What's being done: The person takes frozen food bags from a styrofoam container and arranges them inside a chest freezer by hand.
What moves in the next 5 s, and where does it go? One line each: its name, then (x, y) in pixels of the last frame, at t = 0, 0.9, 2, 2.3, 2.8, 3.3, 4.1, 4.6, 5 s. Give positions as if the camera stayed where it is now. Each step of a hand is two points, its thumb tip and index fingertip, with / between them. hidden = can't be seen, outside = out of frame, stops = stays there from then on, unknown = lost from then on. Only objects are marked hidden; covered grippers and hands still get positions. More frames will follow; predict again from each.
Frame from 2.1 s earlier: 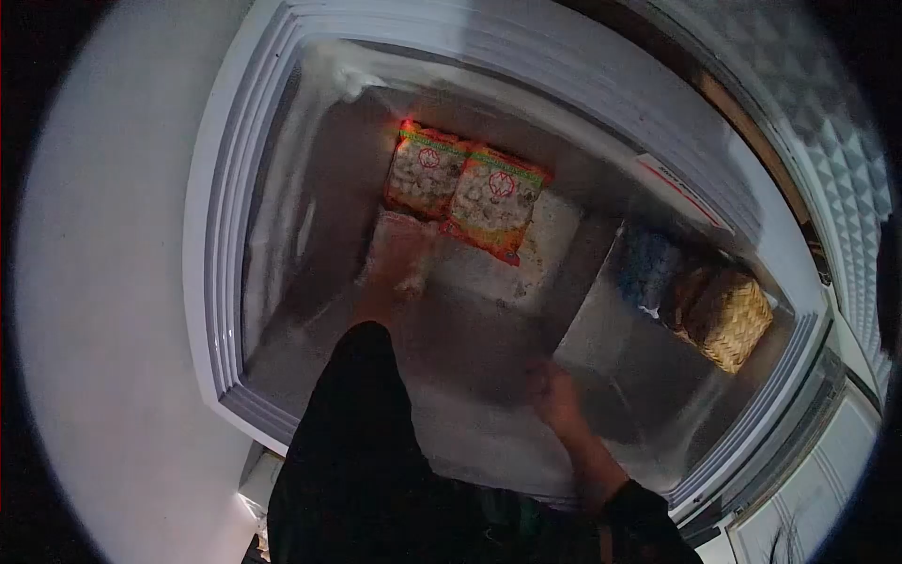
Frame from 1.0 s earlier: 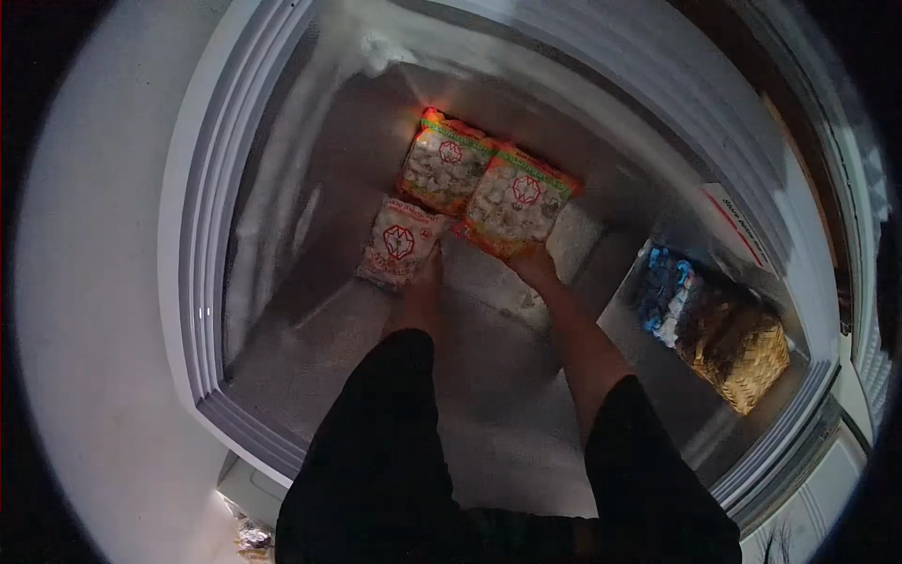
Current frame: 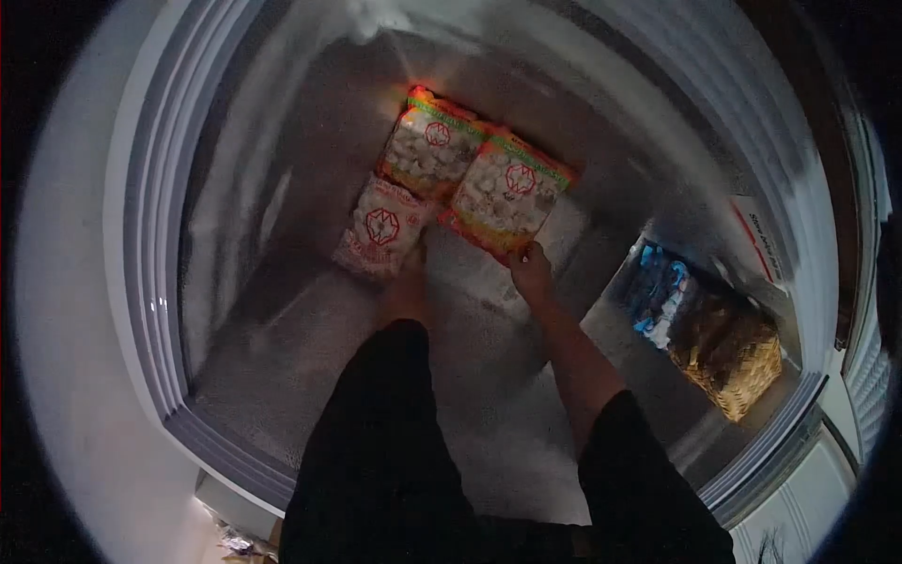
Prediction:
small pink-white frozen food bag with red logo: hidden (384, 228) (381, 229) (390, 256) stops
right hand: (512, 248)/(527, 241) (502, 264)/(520, 234) (529, 384)/(533, 364) (597, 478)/(591, 459) outside/(629, 538) outside/(602, 549) outside outside/(589, 560) outside

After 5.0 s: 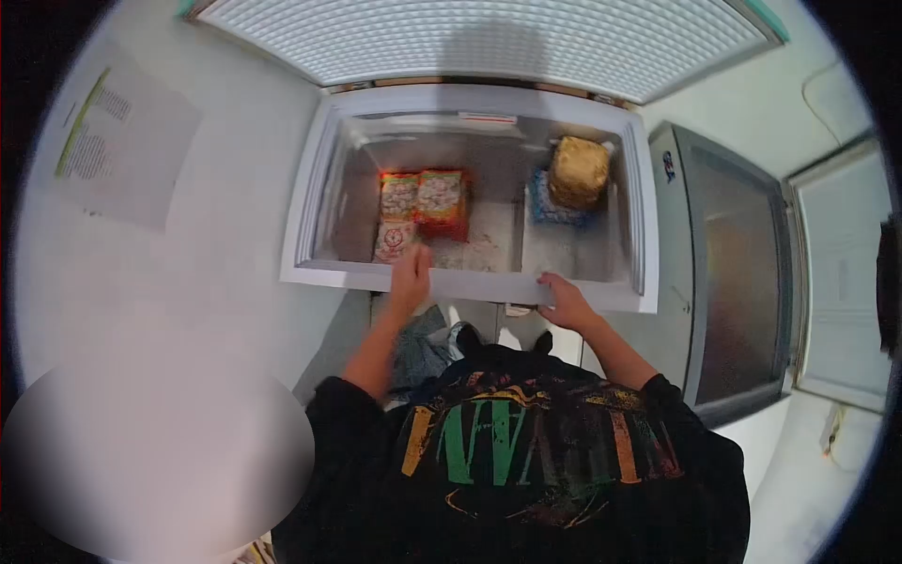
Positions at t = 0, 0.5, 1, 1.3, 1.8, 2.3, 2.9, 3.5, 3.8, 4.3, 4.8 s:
bunch of white and yellow frozen food bags: (331, 482) (331, 482) (331, 482) (331, 482) (335, 476) (334, 481) (312, 487) (434, 268) (478, 212) (505, 193) (495, 190)
left hand: (425, 252)/(426, 256) (494, 229)/(490, 206) (456, 357)/(450, 341) (347, 513)/(332, 511) (319, 499)/(308, 508) (318, 505)/(303, 507) (300, 527)/(296, 518) (393, 311)/(392, 294) (455, 237)/(449, 231) (465, 210)/(468, 203) (499, 200)/(490, 193)
right hand: (546, 302)/(545, 277) (607, 307)/(597, 302) (537, 324)/(529, 319) (457, 391)/(449, 388) (336, 473)/(308, 456) (338, 486)/(304, 466) (314, 482)/(288, 446) (458, 281)/(454, 261) (504, 212)/(500, 204) (522, 215)/(518, 198) (509, 222)/(510, 203)

